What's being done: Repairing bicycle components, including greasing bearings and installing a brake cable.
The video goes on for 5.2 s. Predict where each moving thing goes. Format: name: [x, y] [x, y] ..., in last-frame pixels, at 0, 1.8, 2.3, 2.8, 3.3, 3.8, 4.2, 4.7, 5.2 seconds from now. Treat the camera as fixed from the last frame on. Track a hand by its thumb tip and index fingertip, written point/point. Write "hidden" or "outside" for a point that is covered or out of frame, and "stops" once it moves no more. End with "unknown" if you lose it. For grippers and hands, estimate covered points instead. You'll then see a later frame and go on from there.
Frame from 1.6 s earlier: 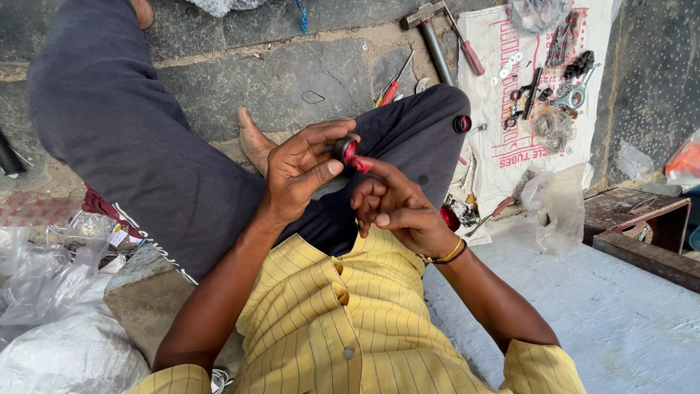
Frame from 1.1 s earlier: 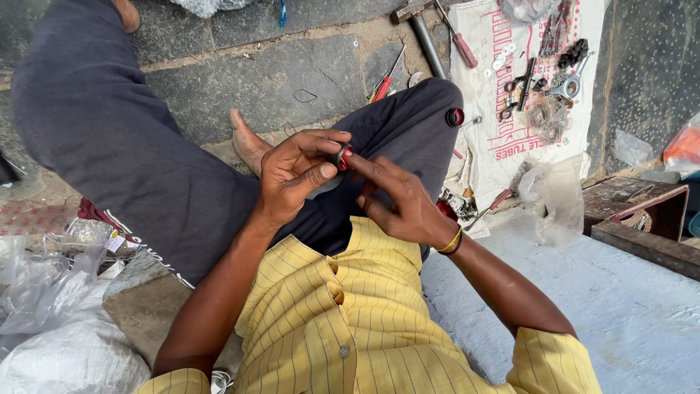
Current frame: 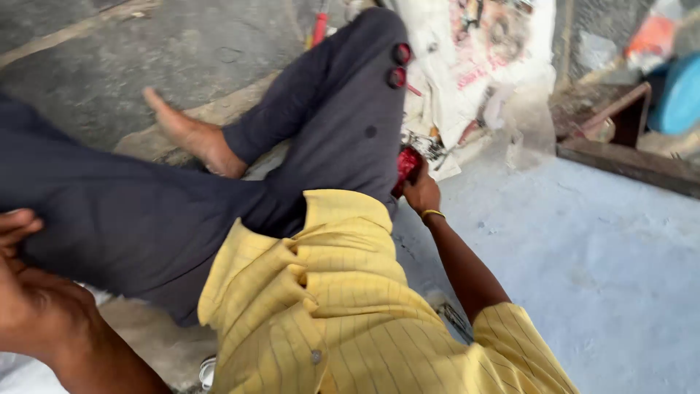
maroon cloth rag: hidden outside hidden hidden hidden hidden [10, 311] stops
small clear plastic packet: hidden hidden hidden hidden hidden hidden hidden [224, 208] [233, 188]
bunch of steel ball bearings: hidden hidden hidden hidden hidden hidden hidden [224, 210] [232, 189]
left hand: [4, 227]/[12, 203] outside unknown
right hand: [414, 186]/[433, 161] [91, 335]/[30, 346] unknown

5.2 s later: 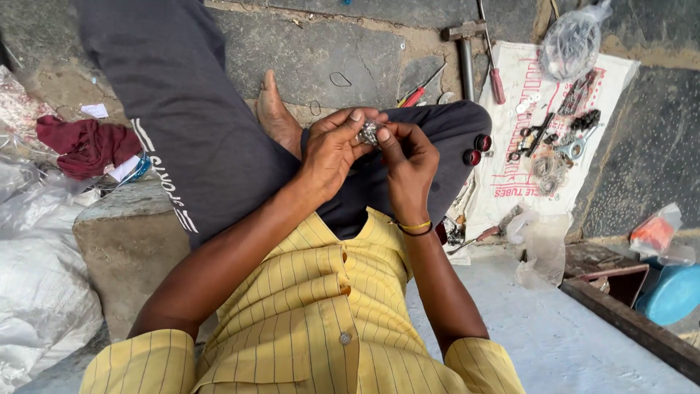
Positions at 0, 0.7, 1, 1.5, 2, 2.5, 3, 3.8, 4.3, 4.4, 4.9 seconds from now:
small clear plastic packet: [370, 135] [357, 135] [355, 131] [368, 126] hidden hidden hidden hidden hidden hidden hidden
bunch of steel ball bearings: [369, 135] [350, 135] [349, 132] [355, 132] [313, 131] [332, 126] [342, 120] [342, 128] [348, 124] [347, 127] [345, 130]
left hand: [358, 114]/[374, 114] [341, 103]/[367, 117] [339, 103]/[366, 117] [342, 99]/[363, 111] [309, 103]/[316, 102] [334, 120]/[343, 113] [342, 120]/[352, 116] [339, 119]/[351, 116] [340, 121]/[350, 117] [340, 121]/[350, 114] [340, 123]/[349, 109]
right hand: [382, 131]/[382, 132] [370, 144]/[372, 141] [371, 140]/[373, 137] [385, 131]/[387, 127] [410, 110]/[406, 102] [379, 100]/[351, 100] [374, 101]/[348, 102] [386, 102]/[358, 101] [372, 104]/[346, 106] [374, 104]/[348, 106] [388, 102]/[363, 103]

